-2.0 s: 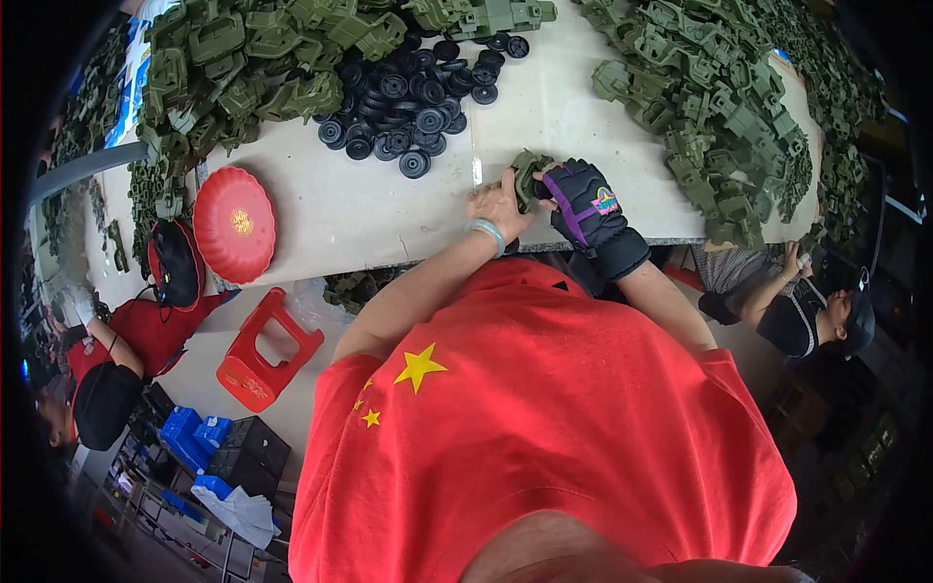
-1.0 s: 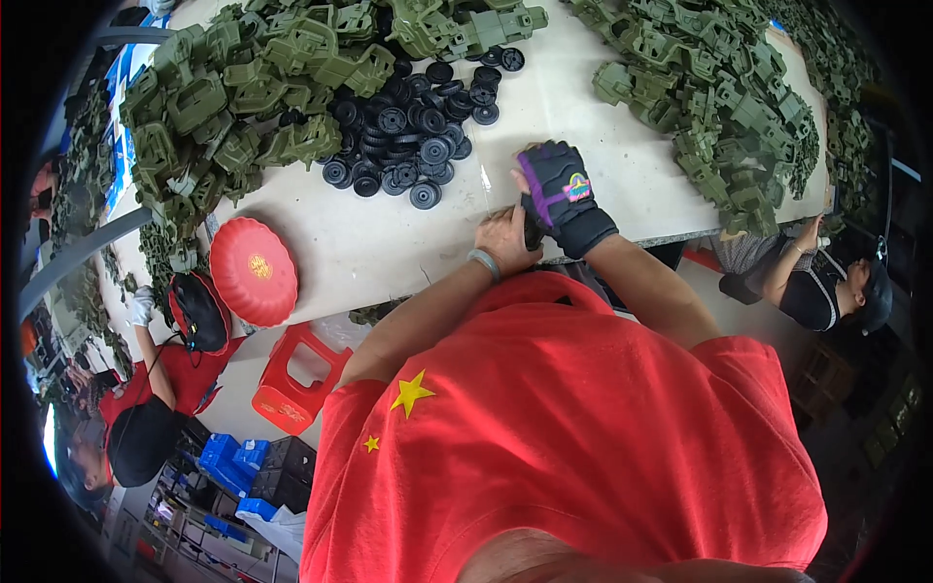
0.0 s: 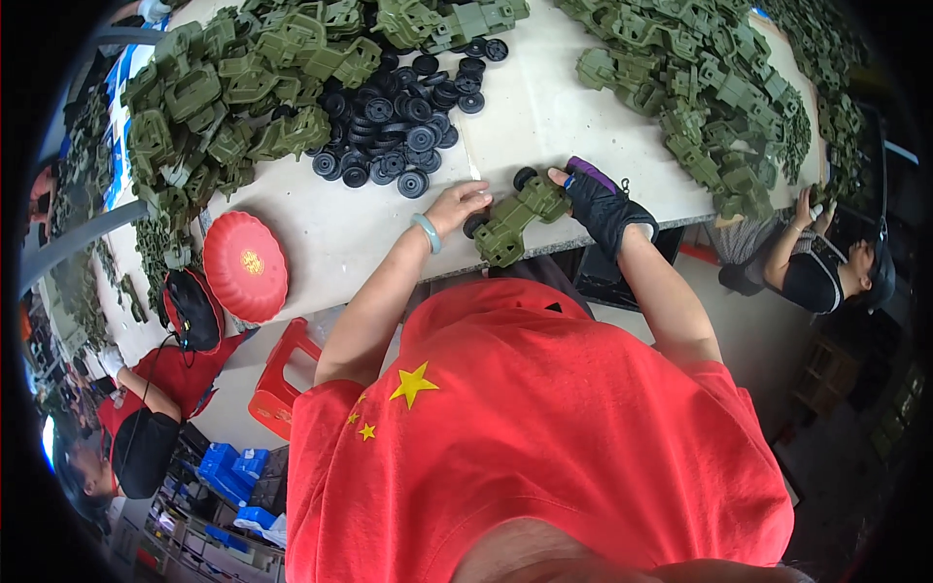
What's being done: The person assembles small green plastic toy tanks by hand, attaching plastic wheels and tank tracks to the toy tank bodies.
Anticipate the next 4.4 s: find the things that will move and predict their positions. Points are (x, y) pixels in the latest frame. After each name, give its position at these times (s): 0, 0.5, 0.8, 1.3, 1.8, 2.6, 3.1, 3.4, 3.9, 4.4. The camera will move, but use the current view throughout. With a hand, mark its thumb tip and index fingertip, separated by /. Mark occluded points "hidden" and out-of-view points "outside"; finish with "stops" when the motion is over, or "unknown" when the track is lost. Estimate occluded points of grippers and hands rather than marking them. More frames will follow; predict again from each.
green toy vehicle body: (518, 219) (521, 192) (522, 190) (522, 205) (517, 202) (517, 203) (516, 205) (513, 198) (509, 192) (513, 184)
black plastic wheel: (471, 102) (470, 103) (488, 113) (538, 192) (535, 193) hidden hidden (540, 217) stops
black plastic wheel: hidden hidden (478, 91) (478, 91) (478, 91) (478, 91) (478, 91) (478, 91) (488, 89) (530, 143)
left hand: (488, 194)/(491, 191) (514, 235)/(507, 180) (514, 228)/(507, 180) (501, 234)/(505, 191) (507, 225)/(500, 184) (522, 224)/(509, 192) (514, 224)/(503, 193) (492, 202)/(500, 159) (537, 211)/(469, 178) (539, 203)/(482, 158)
right hand: (550, 173)/(558, 169) (471, 113)/(477, 90) (492, 117)/(494, 97) (549, 208)/(532, 182) (531, 196)/(523, 165) (503, 192)/(497, 181) (504, 187)/(498, 170) (535, 153)/(542, 148) (483, 97)/(492, 82) (533, 141)/(533, 137)

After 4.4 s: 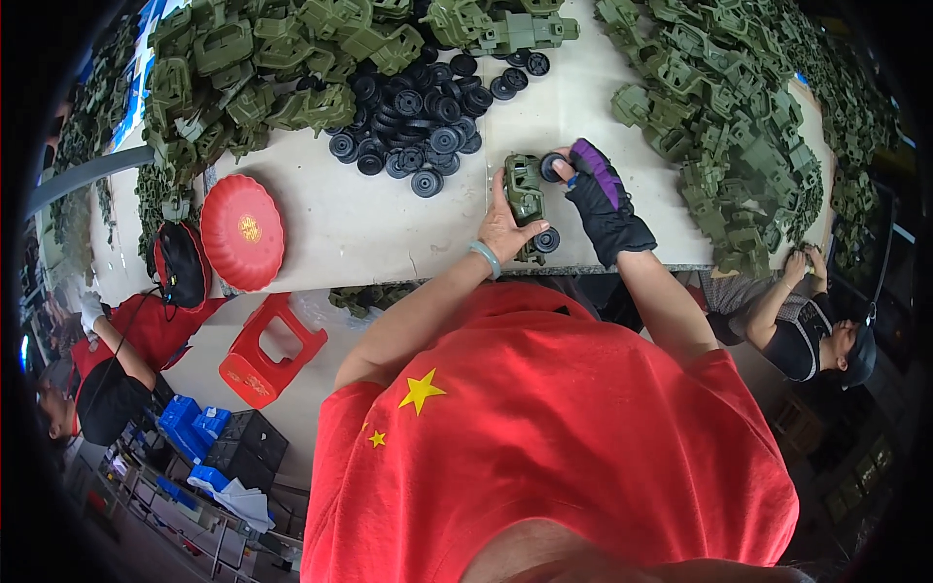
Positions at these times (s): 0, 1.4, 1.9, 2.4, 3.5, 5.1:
green toy vehicle body: (525, 201) (519, 231) (522, 223) (398, 293) hidden hidden
black plastic wheel: (547, 239) (525, 258) (526, 257) (424, 332) hidden hidden
black plastic wheel: (553, 166) hidden hidden (427, 245) hidden hidden
left hand: (547, 225)/(500, 169) (535, 267)/(502, 193) (533, 260)/(500, 182) (357, 324)/(381, 262) (385, 295)/(376, 293) (490, 242)/(465, 203)
right hand: (556, 165)/(556, 160) (496, 191)/(495, 175) (498, 157)/(505, 143) (555, 175)/(556, 178) (539, 241)/(539, 233) (539, 79)/(546, 66)

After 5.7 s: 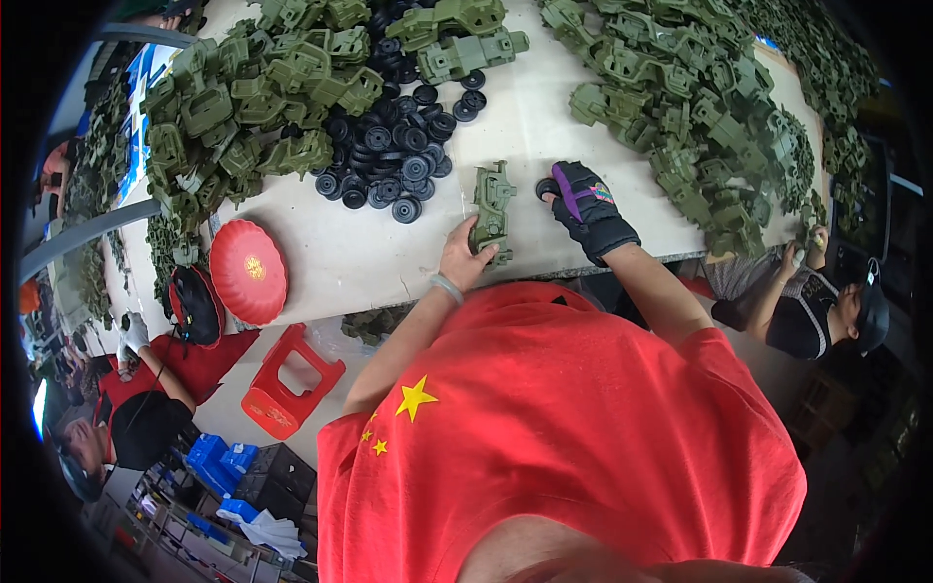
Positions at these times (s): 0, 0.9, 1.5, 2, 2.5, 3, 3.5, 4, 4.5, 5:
green toy vehicle body: (493, 213) (497, 219) (498, 208) (503, 217) (507, 225) (504, 236) (486, 214) (510, 226) (509, 236) (513, 234)
black plastic wheel: (547, 189) (510, 202) hidden hidden hidden hidden (487, 184) hidden hidden hidden
black plastic wheel: (474, 101) (474, 101) (474, 101) (474, 101) (474, 101) (474, 101) (487, 103) (527, 177) (532, 219) (530, 221)
left hand: (494, 246)/(473, 214) (512, 249)/(475, 193) (517, 249)/(474, 191) (526, 244)/(494, 194) (519, 256)/(485, 197) (517, 255)/(471, 199) (483, 241)/(444, 200) (482, 243)/(484, 212) (492, 255)/(486, 227) (495, 251)/(490, 219)
right hand: (550, 196)/(553, 177) (519, 219)/(508, 191) (504, 203)/(496, 175) (478, 189)/(479, 182) (485, 178)/(488, 167) (471, 183)/(469, 164) (494, 114)/(491, 100) (539, 190)/(532, 171) (541, 233)/(532, 213) (528, 215)/(519, 183)

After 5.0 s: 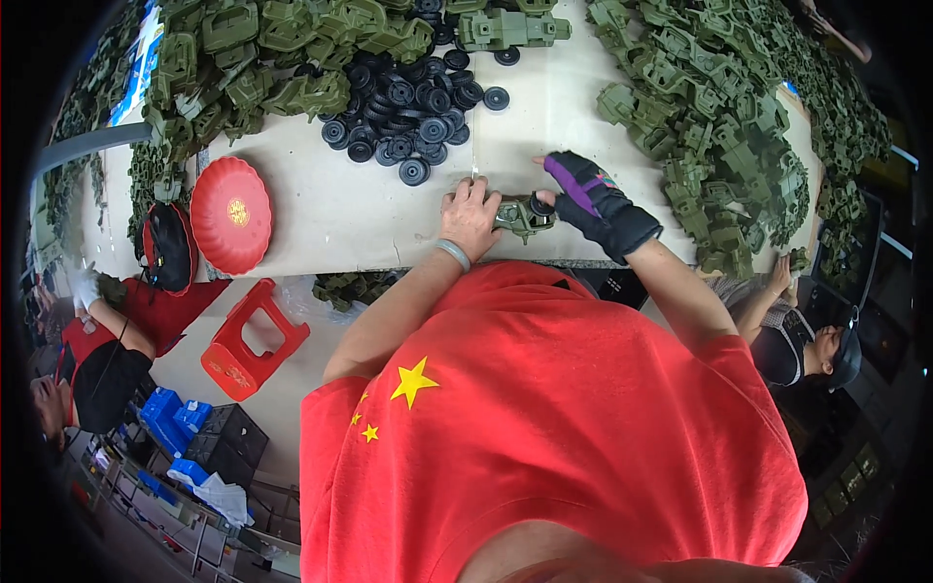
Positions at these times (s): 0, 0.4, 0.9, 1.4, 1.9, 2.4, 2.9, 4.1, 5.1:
green toy vehicle body: (516, 216) (513, 218) (512, 218) (516, 213) (499, 193) (492, 202) (497, 197) (480, 212) (510, 203)
black plastic wheel: (496, 98) (496, 98) (496, 98) (496, 98) (527, 118) (522, 170) (522, 171) hidden (512, 169)
left hand: (494, 230)/(496, 196) (501, 233)/(498, 206) (499, 234)/(497, 207) (502, 231)/(496, 201) (491, 204)/(484, 192) (486, 206)/(480, 205) (495, 196)/(485, 195) (497, 231)/(463, 191) (497, 223)/(468, 196)
right hand: (540, 197)/(536, 165) (524, 191)/(517, 168) (525, 195)/(518, 169) (512, 162)/(508, 144) (529, 131)/(529, 110) (533, 185)/(519, 153) (524, 190)/(515, 152) (494, 149)/(497, 132) (518, 95)/(519, 71)

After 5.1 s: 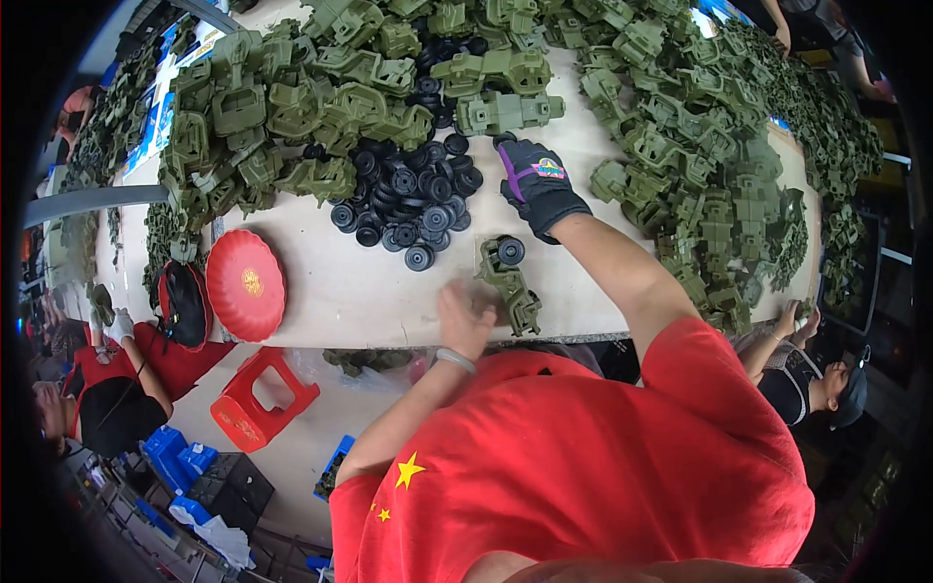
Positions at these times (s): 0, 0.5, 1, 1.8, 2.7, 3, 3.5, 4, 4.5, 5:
green toy vehicle body: (509, 284) (519, 296) (516, 291) (502, 294) (496, 298) (490, 308) (497, 292) (479, 304) (352, 393) hidden
black plastic wheel: (509, 251) (484, 254) hidden hidden hidden hidden hidden hidden hidden hidden
black plastic wheel: (504, 141) (515, 206) (531, 271) (521, 285) hidden hidden hidden hidden hidden hidden
left hand: (496, 305)/(468, 279) (499, 290)/(515, 270) (496, 318)/(491, 286) (492, 320)/(491, 277) (494, 321)/(482, 290) (491, 325)/(479, 290) (481, 299)/(483, 287) (455, 303)/(471, 295) (344, 398)/(362, 386) (371, 357)/(363, 364)
right hand: (512, 178)/(511, 153) (528, 217)/(520, 202) (543, 282)/(528, 255) (522, 293)/(524, 264) (507, 275)/(504, 250) (497, 274)/(491, 257) (545, 223)/(538, 224) (522, 255)/(514, 249) (523, 264)/(520, 256) (535, 312)/(532, 300)

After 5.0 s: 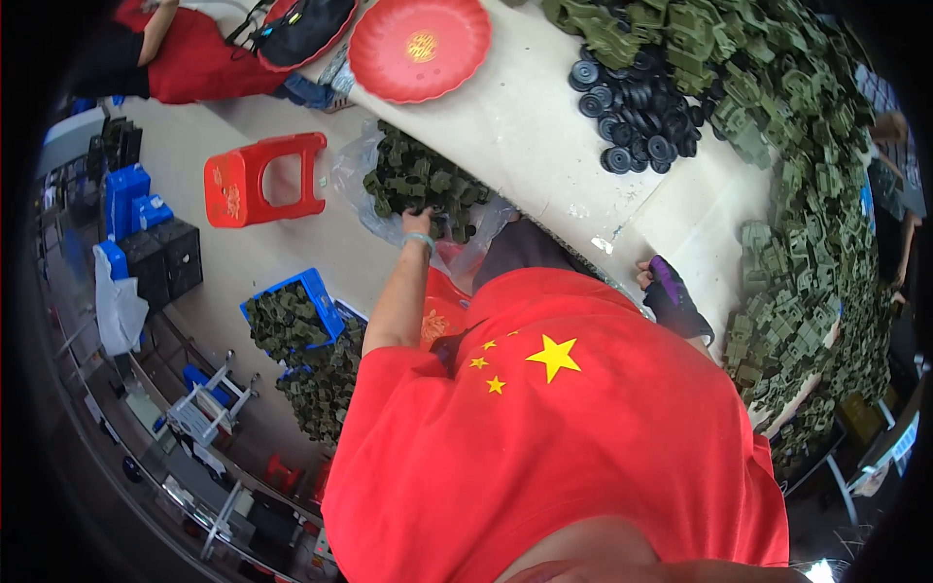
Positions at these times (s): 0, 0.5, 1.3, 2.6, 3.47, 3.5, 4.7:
green toy vehicle body: (690, 61) (690, 61) (678, 50) (644, 221) (625, 233) stops
left hand: (432, 206)/(413, 207) (544, 180)/(558, 170) (645, 51)/(688, 33) (621, 245)/(654, 198) (623, 249)/(642, 204) (623, 249)/(639, 206) (634, 247)/(629, 201)
right hand: (641, 277)/(641, 267) (649, 276)/(650, 265) (685, 225)/(695, 207) (681, 257)/(697, 234) (665, 211)/(665, 194) (658, 211)/(657, 196) (657, 159)/(668, 139)

